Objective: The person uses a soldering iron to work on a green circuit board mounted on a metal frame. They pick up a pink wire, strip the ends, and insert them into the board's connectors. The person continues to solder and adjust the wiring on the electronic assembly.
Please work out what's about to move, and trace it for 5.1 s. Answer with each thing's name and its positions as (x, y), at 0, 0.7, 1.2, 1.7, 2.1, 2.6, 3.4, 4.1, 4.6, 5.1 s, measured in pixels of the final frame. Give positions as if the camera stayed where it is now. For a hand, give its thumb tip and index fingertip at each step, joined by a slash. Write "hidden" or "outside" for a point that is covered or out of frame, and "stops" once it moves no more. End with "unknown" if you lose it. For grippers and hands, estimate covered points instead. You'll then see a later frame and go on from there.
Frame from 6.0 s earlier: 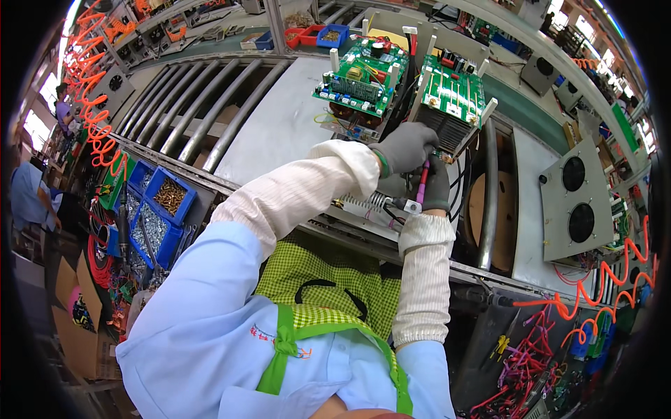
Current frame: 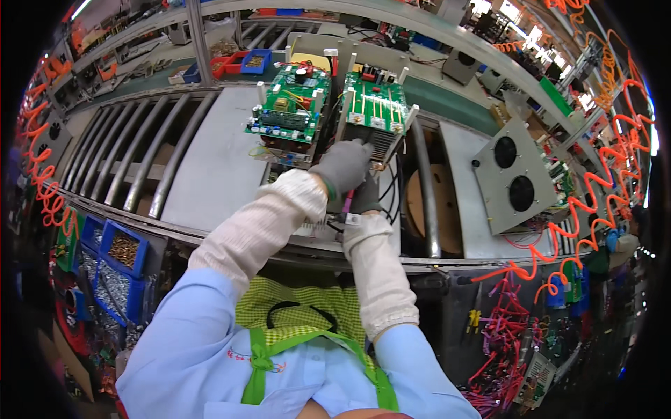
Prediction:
pink sleeved wire: (349, 199) (356, 187) (363, 193) (370, 204) (363, 202) (363, 203) (364, 203) (368, 201) stops
left hand: (365, 163)/(365, 153) (340, 226)/(341, 218) (366, 176)/(370, 179) (369, 180)/(377, 179) (365, 183)/(372, 182) (362, 185)/(371, 183) (368, 186)/(374, 189) stops
right hand: (357, 166)/(349, 158) (378, 174)/(371, 170) (373, 163)/(375, 157) (363, 162)/(374, 162) (362, 161)/(369, 162) (361, 163)/(370, 165) (364, 163)/(367, 158) stops

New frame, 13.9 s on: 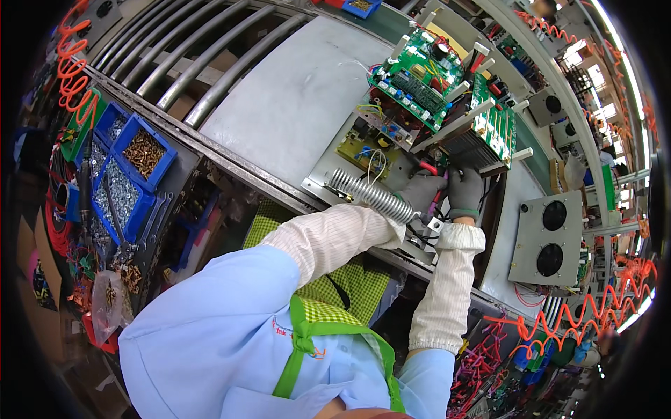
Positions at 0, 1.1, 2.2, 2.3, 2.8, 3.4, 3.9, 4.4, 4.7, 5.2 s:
left hand: (440, 196)/(444, 189) (442, 195)/(446, 188) (428, 218)/(427, 213) (422, 202)/(422, 196) (427, 179)/(431, 172) (439, 200)/(448, 183) (442, 183)/(445, 185) (419, 226)/(419, 234) (308, 307)/(307, 314) (261, 313)/(263, 320)
right hand: (453, 169)/(456, 163) (452, 163)/(456, 162) (456, 270)/(459, 268) (454, 280)/(458, 278) (461, 190)/(468, 182) (446, 165)/(448, 165) (446, 165)/(449, 162) (408, 106)/(393, 90) (193, 157)/(176, 155) (127, 194)/(121, 192)

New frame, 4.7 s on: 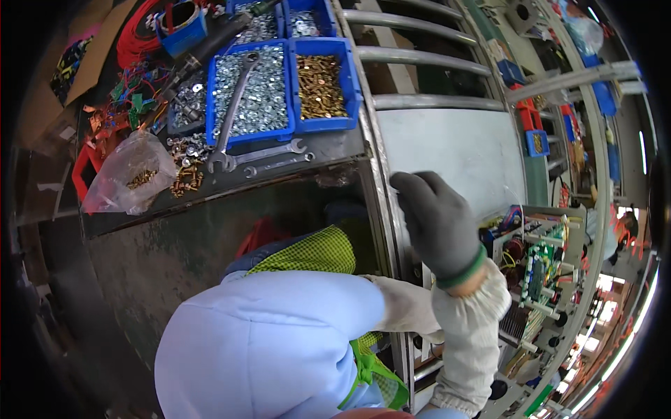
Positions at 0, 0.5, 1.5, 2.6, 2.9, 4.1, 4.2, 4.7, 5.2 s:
left hand: (348, 351)/(342, 354) (311, 334)/(307, 338) (455, 317)/(449, 320) (471, 306)/(471, 309) (474, 307)/(473, 310) (479, 302)/(475, 306) (477, 302)/(474, 304) (481, 301)/(473, 307) (468, 306)/(467, 307)
right hand: (410, 201)/(401, 181) (278, 118)/(271, 107) (485, 240)/(495, 214) (487, 304)/(490, 302) (486, 304)/(490, 302) (486, 303)/(488, 303) (488, 300)/(491, 300) stops

